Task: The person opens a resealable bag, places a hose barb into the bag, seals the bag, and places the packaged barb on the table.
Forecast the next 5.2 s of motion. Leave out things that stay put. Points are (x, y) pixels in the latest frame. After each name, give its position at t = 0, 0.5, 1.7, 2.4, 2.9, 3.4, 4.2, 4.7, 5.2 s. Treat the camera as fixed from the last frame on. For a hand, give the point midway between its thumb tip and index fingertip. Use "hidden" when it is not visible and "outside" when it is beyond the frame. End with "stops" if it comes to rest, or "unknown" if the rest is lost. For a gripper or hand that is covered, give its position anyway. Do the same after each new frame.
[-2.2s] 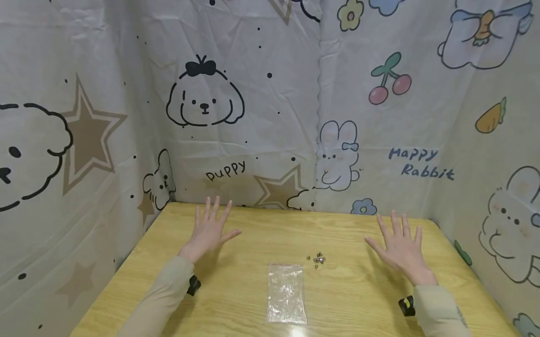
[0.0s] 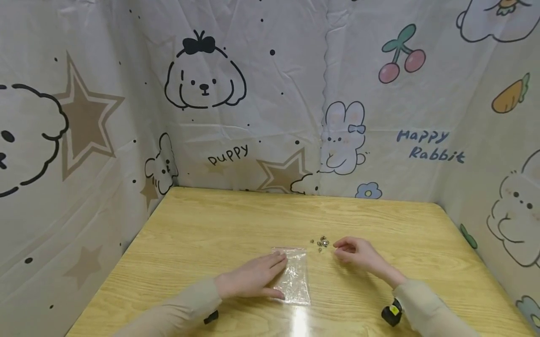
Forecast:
right hand: (332, 247) (315, 255) (306, 252) (305, 253) (307, 253) (306, 256) (306, 258) stops

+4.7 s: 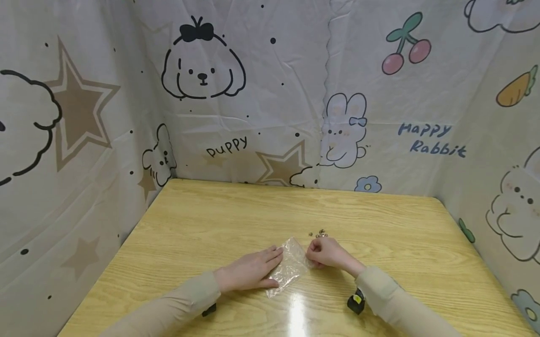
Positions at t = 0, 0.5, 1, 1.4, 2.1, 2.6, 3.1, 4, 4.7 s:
left hand: (281, 267) (279, 266) (278, 263) (278, 263) (277, 261) (290, 263) (295, 256) (294, 257) (291, 257)
right hand: (306, 254) (305, 255) (307, 256) (307, 258) (307, 259) (303, 257) (297, 258) stops

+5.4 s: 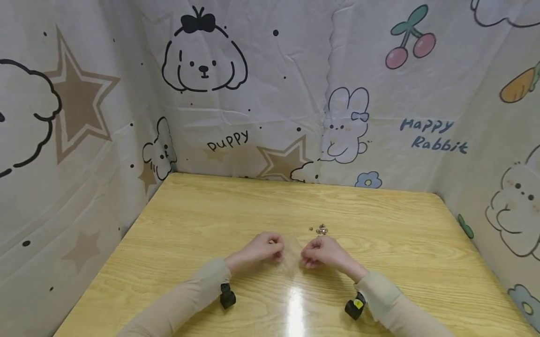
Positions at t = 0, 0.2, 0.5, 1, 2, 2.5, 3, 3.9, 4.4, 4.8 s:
clear resealable plastic bag: (290, 258) (292, 257) (293, 256) (292, 253) (288, 251) (288, 252) (288, 252) (287, 247) stops
left hand: (282, 247) (282, 245) (280, 242) (290, 245) (289, 245) (291, 246) (295, 250) (292, 243) stops
right hand: (300, 253) (302, 252) (305, 250) (301, 249) (298, 247) (297, 247) (296, 247) (299, 245) (306, 235) (328, 222)

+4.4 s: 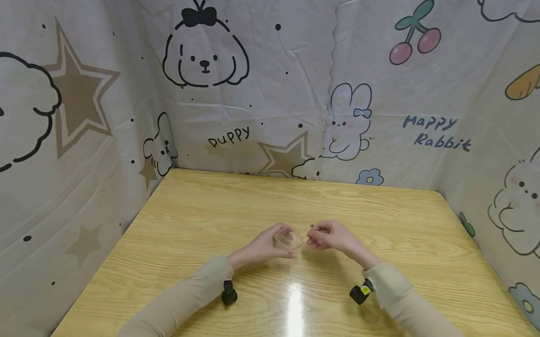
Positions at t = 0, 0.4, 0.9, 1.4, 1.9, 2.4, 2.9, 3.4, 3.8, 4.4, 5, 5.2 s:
small metal hose barb: hidden (323, 223) (323, 223) (325, 223) (323, 218) (301, 224) hidden hidden hidden hidden hidden hidden
small metal hose barb: hidden hidden hidden hidden hidden hidden hidden (327, 228) (327, 228) (329, 230) (310, 225) (298, 229)
right hand: (307, 233) (329, 219) (323, 219) (323, 222) (322, 217) (300, 223) (297, 222) (326, 219) (326, 225) (327, 228) (308, 223) (298, 226)

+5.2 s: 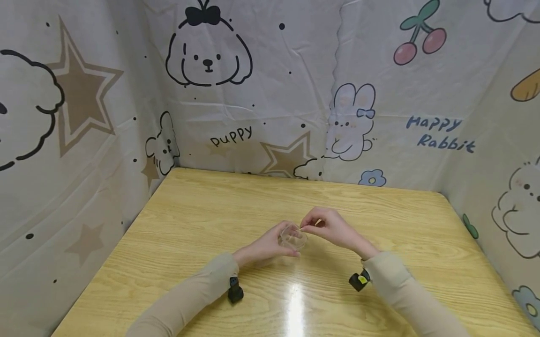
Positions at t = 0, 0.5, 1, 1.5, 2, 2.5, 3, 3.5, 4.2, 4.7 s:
small metal hose barb: hidden hidden (326, 227) (325, 227) (323, 227) (318, 224) (296, 231) hidden hidden hidden
right hand: (300, 227) (319, 219) (325, 223) (324, 225) (323, 226) (318, 223) (298, 228) (312, 219) (323, 222) (322, 224)

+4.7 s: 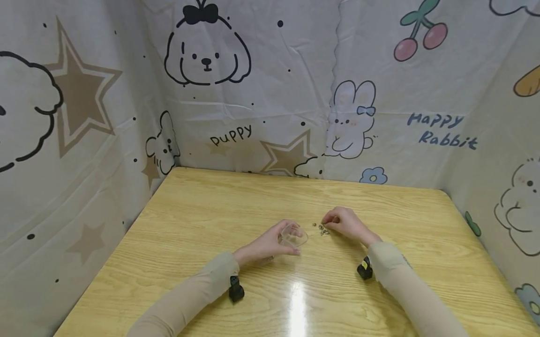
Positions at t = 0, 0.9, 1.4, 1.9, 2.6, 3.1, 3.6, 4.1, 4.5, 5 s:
small metal hose barb: (322, 225) (314, 221) (293, 232) hidden hidden hidden hidden hidden hidden hidden
small metal hose barb: (327, 232) (327, 232) (327, 232) (327, 232) (327, 232) (327, 230) (308, 224) (299, 225) hidden hidden
right hand: (322, 222) (313, 220) (296, 229) (317, 222) (325, 231) (326, 228) (306, 223) (301, 223) (319, 221) (323, 229)

